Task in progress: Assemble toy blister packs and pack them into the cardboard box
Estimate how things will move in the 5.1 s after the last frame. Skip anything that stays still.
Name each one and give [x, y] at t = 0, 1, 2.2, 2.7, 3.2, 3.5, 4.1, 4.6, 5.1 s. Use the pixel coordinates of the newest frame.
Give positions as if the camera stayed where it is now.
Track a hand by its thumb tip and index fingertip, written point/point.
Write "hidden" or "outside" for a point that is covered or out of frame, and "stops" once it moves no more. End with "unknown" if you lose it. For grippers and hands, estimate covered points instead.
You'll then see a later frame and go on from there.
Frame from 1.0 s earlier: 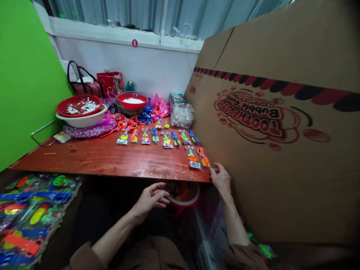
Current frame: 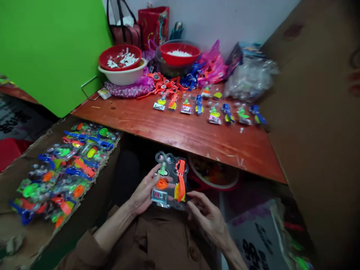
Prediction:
blister pack with orange watch and orange disc: [169, 181] [149, 193] [144, 176] [144, 172] [143, 175] hidden hidden hidden hidden
blister pack with orange watch and yellow disc: [166, 101] [166, 101] [166, 101] [166, 101] [152, 142] [146, 172] [144, 181] [144, 176] [143, 177]
left hand: [160, 174]/[161, 164] [142, 187]/[148, 176] [130, 171]/[134, 164] [130, 166]/[135, 162] [128, 164]/[138, 161] [128, 166]/[140, 162] [132, 175]/[138, 170] stops
right hand: [189, 200]/[188, 195] [146, 168]/[148, 167] [170, 111]/[172, 111] [168, 107]/[169, 107] [163, 146]/[166, 150] [158, 176]/[163, 182] [161, 186]/[164, 188] [130, 202]/[127, 204] [138, 197]/[134, 198]

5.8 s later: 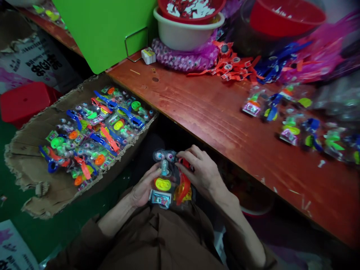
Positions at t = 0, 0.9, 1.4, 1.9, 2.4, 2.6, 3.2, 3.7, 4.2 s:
blister pack with orange watch and yellow disc: [171, 181] [169, 187] [166, 187] [164, 187] [150, 186] [133, 186] [49, 175] [53, 166] [69, 164]
left hand: [163, 169]/[168, 163] [164, 173]/[167, 166] [161, 173]/[166, 167] [159, 172]/[164, 167] [140, 173]/[149, 165] [125, 174]/[133, 163] [36, 174]/[50, 159] [47, 162]/[59, 144] [59, 162]/[77, 143]
right hand: [178, 161]/[176, 158] [171, 157]/[172, 153] [173, 153]/[169, 150] [182, 160]/[178, 158] [168, 180]/[172, 158] [152, 176]/[158, 152] [66, 165]/[74, 149] [61, 162]/[74, 145] [67, 149]/[75, 135]

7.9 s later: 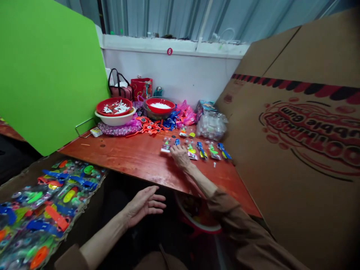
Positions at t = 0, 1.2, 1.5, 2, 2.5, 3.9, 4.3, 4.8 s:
blister pack with blue watch and orange disc: [171, 146] [136, 227] [133, 233] [131, 241] [131, 244] [138, 230] stops
left hand: [155, 186]/[158, 188] [125, 222]/[133, 214] [124, 230]/[134, 217] [125, 233]/[135, 219] [125, 233]/[136, 219] [130, 218]/[135, 212] stops
right hand: [173, 153]/[171, 153] [180, 177]/[180, 171] [160, 186]/[158, 181] [130, 200]/[129, 200] [124, 214]/[120, 211] [178, 166]/[176, 166] [189, 154]/[187, 154] [185, 155]/[186, 156]

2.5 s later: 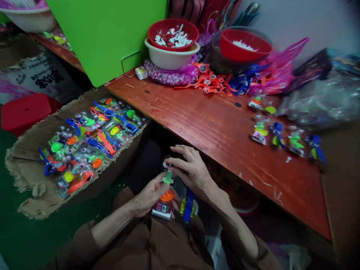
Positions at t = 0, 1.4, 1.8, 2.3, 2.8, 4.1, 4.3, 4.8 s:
blister pack with blue watch and orange disc: [173, 192] [177, 182] [176, 182] [177, 182] [177, 182] hidden hidden hidden
blister pack with blue watch and yellow disc: [268, 132] [268, 132] [268, 132] [265, 126] [262, 129] [171, 177] [164, 182] [155, 185]
left hand: [171, 183]/[175, 173] [173, 171]/[173, 166] [170, 170]/[172, 166] [172, 171]/[172, 166] [170, 169]/[172, 167] [153, 162]/[164, 163] [156, 172]/[159, 166] [149, 177]/[151, 168]
right hand: [170, 166]/[165, 162] [236, 140]/[231, 139] [265, 129]/[258, 129] [253, 130]/[250, 131] [276, 133]/[276, 132] [189, 181]/[188, 171] [180, 186]/[180, 175] [169, 171]/[170, 164]

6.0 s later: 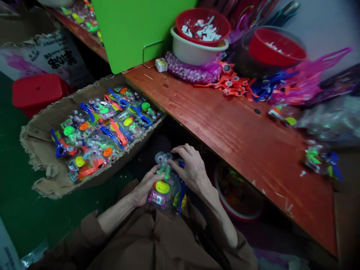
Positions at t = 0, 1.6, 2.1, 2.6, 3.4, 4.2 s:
blister pack with blue watch and yellow disc: [168, 185] [166, 181] [161, 175] [112, 136] [105, 120] [114, 135]
left hand: [165, 174]/[165, 164] [162, 172]/[164, 164] [153, 165]/[157, 157] [97, 133]/[101, 123] [97, 120]/[103, 111] [123, 120]/[129, 116]
right hand: [170, 158]/[170, 154] [186, 147]/[187, 139] unknown

